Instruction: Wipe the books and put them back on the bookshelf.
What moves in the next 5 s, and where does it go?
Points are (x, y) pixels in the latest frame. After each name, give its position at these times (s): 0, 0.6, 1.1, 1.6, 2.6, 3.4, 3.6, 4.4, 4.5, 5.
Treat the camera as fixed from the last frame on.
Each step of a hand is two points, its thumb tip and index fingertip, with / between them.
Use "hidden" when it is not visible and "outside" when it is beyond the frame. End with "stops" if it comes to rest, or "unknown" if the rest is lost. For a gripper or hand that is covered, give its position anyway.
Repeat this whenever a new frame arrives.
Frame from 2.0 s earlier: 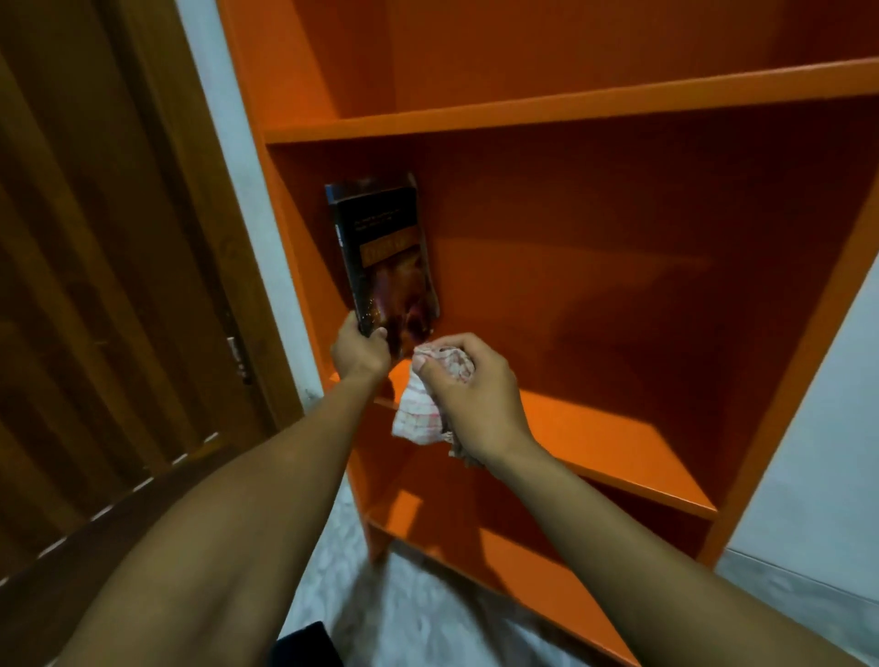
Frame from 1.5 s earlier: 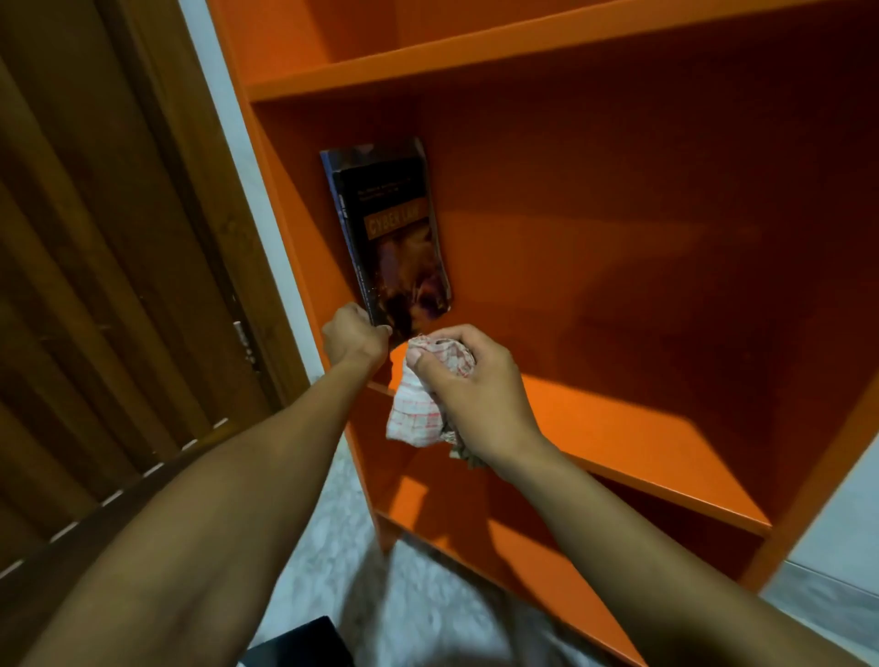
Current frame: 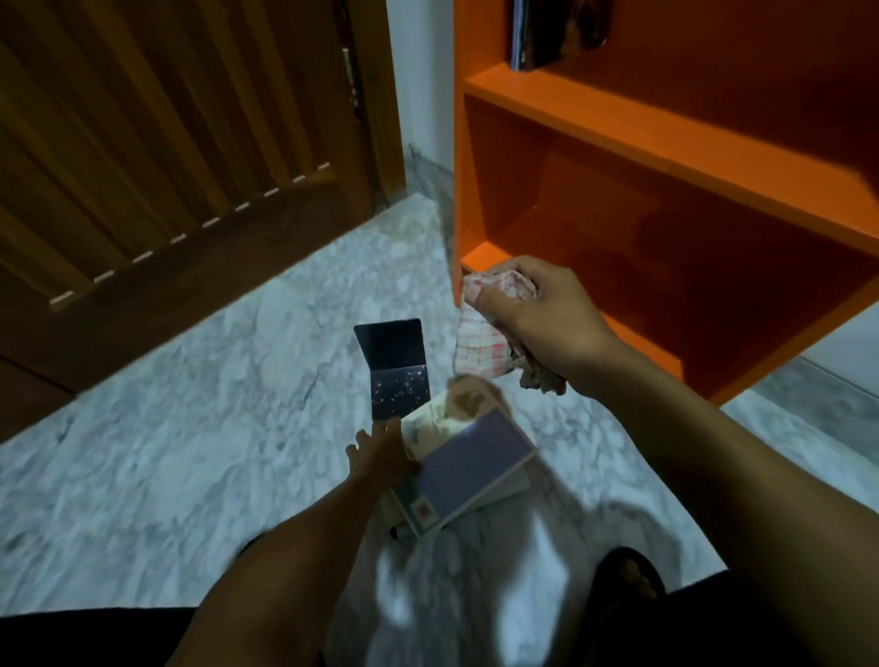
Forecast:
pink and white checked cloth: (492, 327) (492, 333) (523, 363) (558, 416) (551, 346) (444, 324) (412, 374) (383, 254) (364, 286) (394, 368)
blue and green kolam hias book: (459, 454) (462, 460) (470, 455) (453, 340) (431, 311) (401, 251) (363, 251) (417, 307) (400, 296) (316, 257)
left hand: (422, 465)/(398, 425) (429, 470)/(399, 422) (418, 434)/(426, 440) (389, 350)/(404, 344) (363, 287)/(370, 233) (328, 245)/(335, 212) (288, 243)/(294, 212) (370, 275)/(397, 260) (346, 270)/(376, 258) (252, 242)/(279, 230)
right hand: (475, 282)/(484, 286) (469, 292)/(481, 294) (499, 329)/(513, 331) (530, 346)/(525, 370) (523, 265)/(536, 250) (452, 358)/(410, 301) (446, 402)/(390, 364) (392, 289)/(370, 230) (374, 322)/(352, 264) (427, 373)/(374, 355)

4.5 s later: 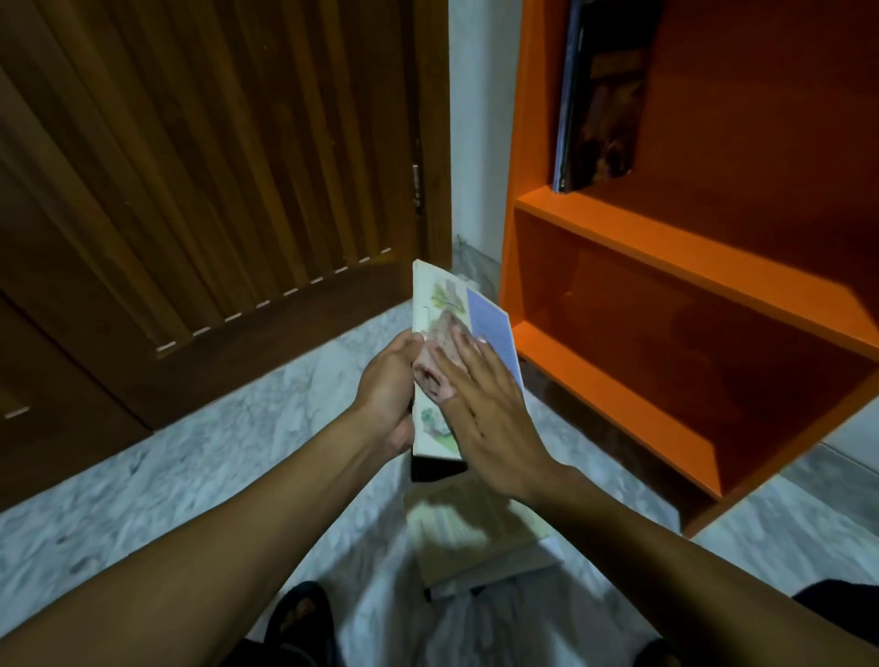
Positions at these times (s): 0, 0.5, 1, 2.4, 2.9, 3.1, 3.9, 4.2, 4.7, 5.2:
pink and white checked cloth: (439, 355) (458, 421) hidden (495, 314) (437, 448) (463, 425) (415, 443) (448, 458) (527, 401) (580, 248)
blue and green kolam hias book: (464, 364) (401, 332) (465, 343) (485, 394) (405, 334) (417, 363) (428, 351) (396, 318) (456, 302) (530, 128)
left hand: (424, 342)/(447, 333) (356, 316)/(375, 308) (390, 324)/(414, 315) (427, 337)/(443, 312) (343, 307)/(354, 293) (351, 308)/(377, 300) (361, 307)/(387, 304) (324, 273)/(352, 263) (382, 252)/(408, 238) (453, 232)/(464, 199)
right hand: (446, 383)/(430, 337) (483, 428)/(445, 409) (514, 363)/(499, 346) (498, 350)/(484, 304) (465, 452)/(432, 443) (477, 383)/(456, 378) (434, 456)/(403, 443) (451, 422)/(435, 424) (512, 333)/(503, 311) (581, 179)/(576, 163)

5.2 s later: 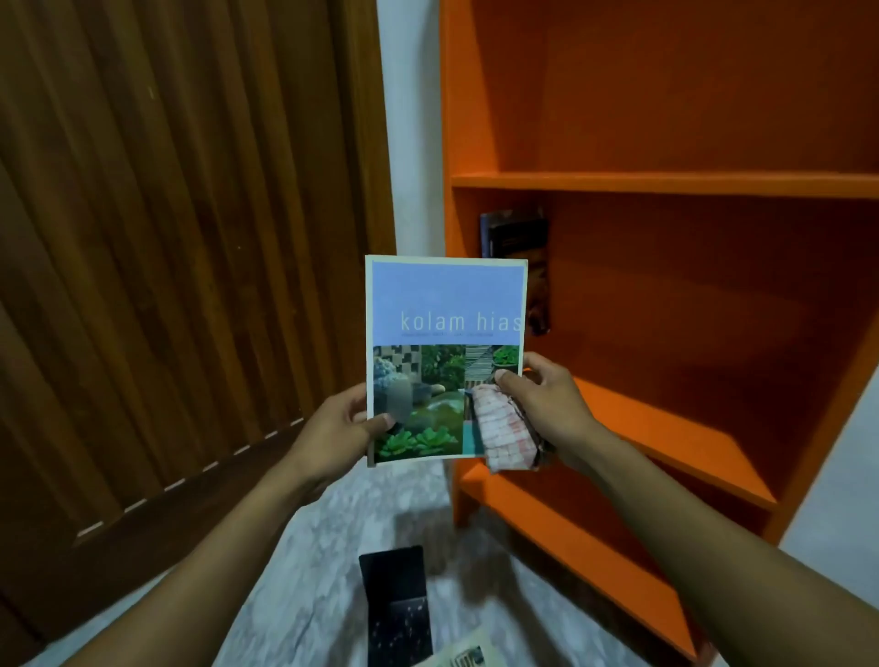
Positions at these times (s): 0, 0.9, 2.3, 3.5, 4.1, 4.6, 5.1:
pink and white checked cloth: (504, 428) (553, 437) (513, 485) (480, 627) (482, 624) (517, 657) (524, 608)
blue and green kolam hias book: (445, 358) (521, 286) (525, 293) stops
cream Kompilasi Hukum Telematika book: (464, 655) (464, 655) (464, 655) (464, 655) outside (439, 655) (480, 543)
left hand: (396, 416)/(405, 386) (503, 324)/(499, 315) (447, 408)/(449, 411) outside outside (408, 639)/(400, 633) (433, 573)/(428, 531)
right hand: (497, 371)/(491, 359) (554, 385)/(560, 366) (508, 432)/(501, 455) (476, 600)/(476, 578) (477, 599)/(478, 577) (533, 630)/(501, 620) (514, 530)/(498, 531)

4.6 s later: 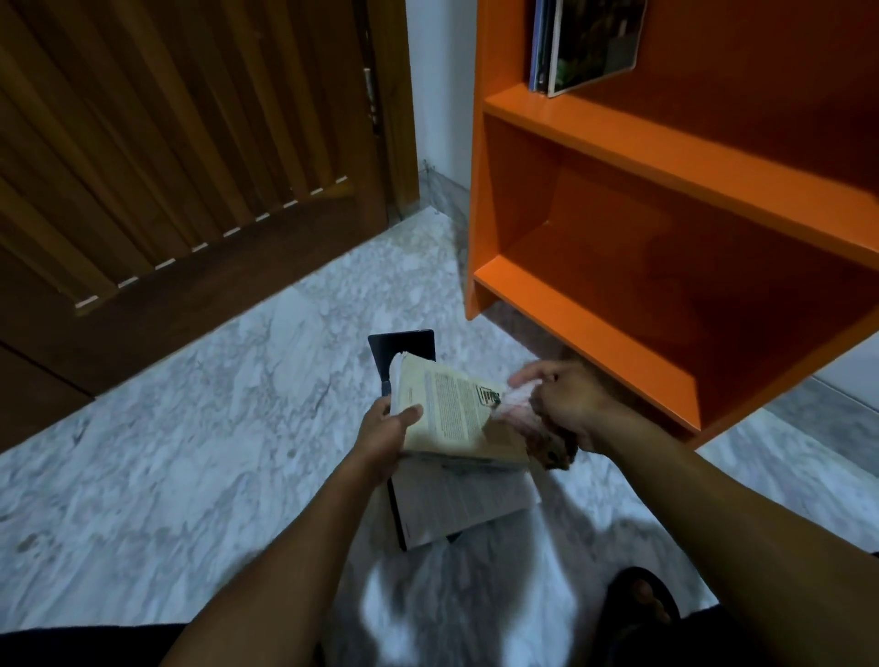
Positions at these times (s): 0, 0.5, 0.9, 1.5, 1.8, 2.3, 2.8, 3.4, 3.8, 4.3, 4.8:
pink and white checked cloth: (529, 424) (547, 381) (591, 345) (546, 279) (602, 143) (429, 342) (531, 186) (354, 354) (423, 407) (480, 436) (419, 319)
cream Kompilasi Hukum Telematika book: (453, 411) (499, 295) (486, 284) (412, 297) (443, 333) (368, 276) (417, 324) (359, 270) (298, 237) (408, 292) (386, 263)
left hand: (418, 405)/(410, 401) (447, 339)/(441, 302) (419, 275)/(454, 267) (355, 264)/(361, 229) (391, 293)/(404, 258) (319, 248)/(324, 234) (350, 269)/(371, 265) (281, 242)/(314, 252) (204, 204)/(239, 198) (337, 239)/(329, 217) (372, 238)/(364, 221)
right hand: (549, 402)/(516, 393) (547, 302)/(525, 306) (557, 268)/(527, 271) (541, 240)/(573, 206) (619, 105)/(604, 97) (431, 373)/(401, 338) (547, 146)/(530, 123) (346, 392)/(317, 349) (443, 350)/(425, 379) (454, 307)/(441, 280) (391, 349)/(404, 276)

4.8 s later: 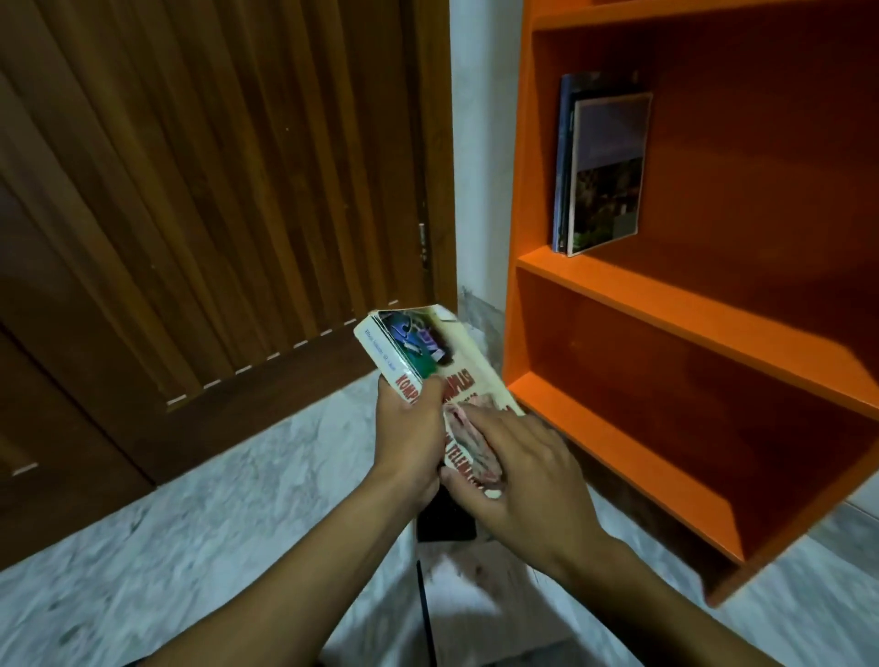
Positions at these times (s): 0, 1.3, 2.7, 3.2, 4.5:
pink and white checked cloth: (472, 440) (470, 476) (412, 509) (535, 481) (636, 270)
cream Kompilasi Hukum Telematika book: (442, 389) (406, 410) (396, 399) (396, 390) (561, 178)
left hand: (437, 375)/(430, 360) (360, 365)/(386, 371) (332, 365)/(366, 373) (332, 335)/(354, 339) (564, 203)/(553, 190)
right hand: (451, 464)/(461, 405) (479, 487)/(455, 463) (433, 533)/(395, 525) (519, 399)/(510, 412) (640, 202)/(645, 224)

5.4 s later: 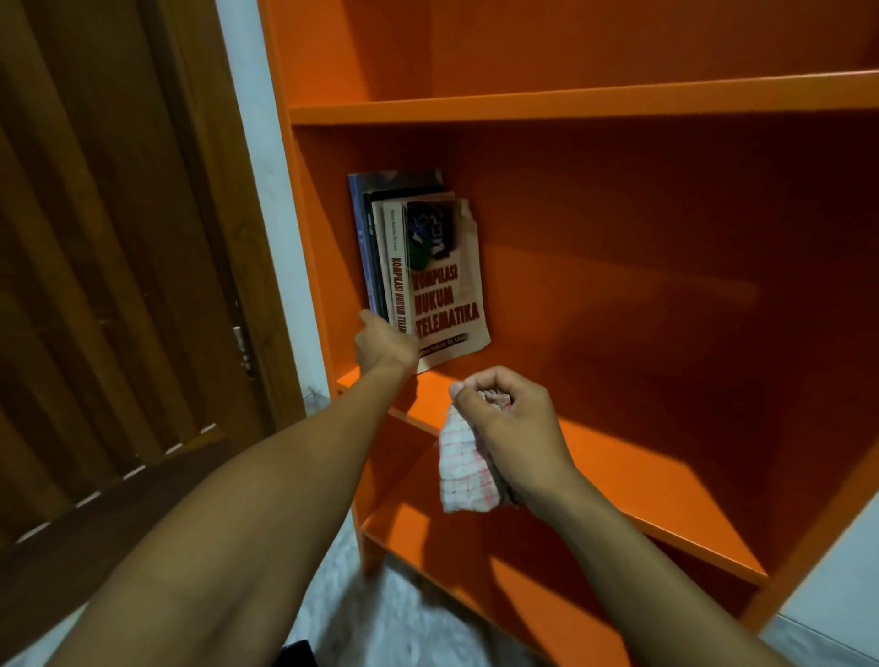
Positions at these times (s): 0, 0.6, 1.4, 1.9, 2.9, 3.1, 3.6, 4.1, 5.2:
pink and white checked cloth: (470, 457) (441, 527) outside outside (442, 597) (442, 613) outside outside outside
cream Kompilasi Hukum Telematika book: (437, 283) (432, 309) stops
left hand: (415, 331)/(382, 325) (346, 398)/(350, 392) outside outside outside outside outside outside outside
right hand: (457, 384)/(463, 404) (418, 442)/(430, 467) outside outside (416, 578)/(423, 549) (417, 593)/(416, 576) outside outside outside

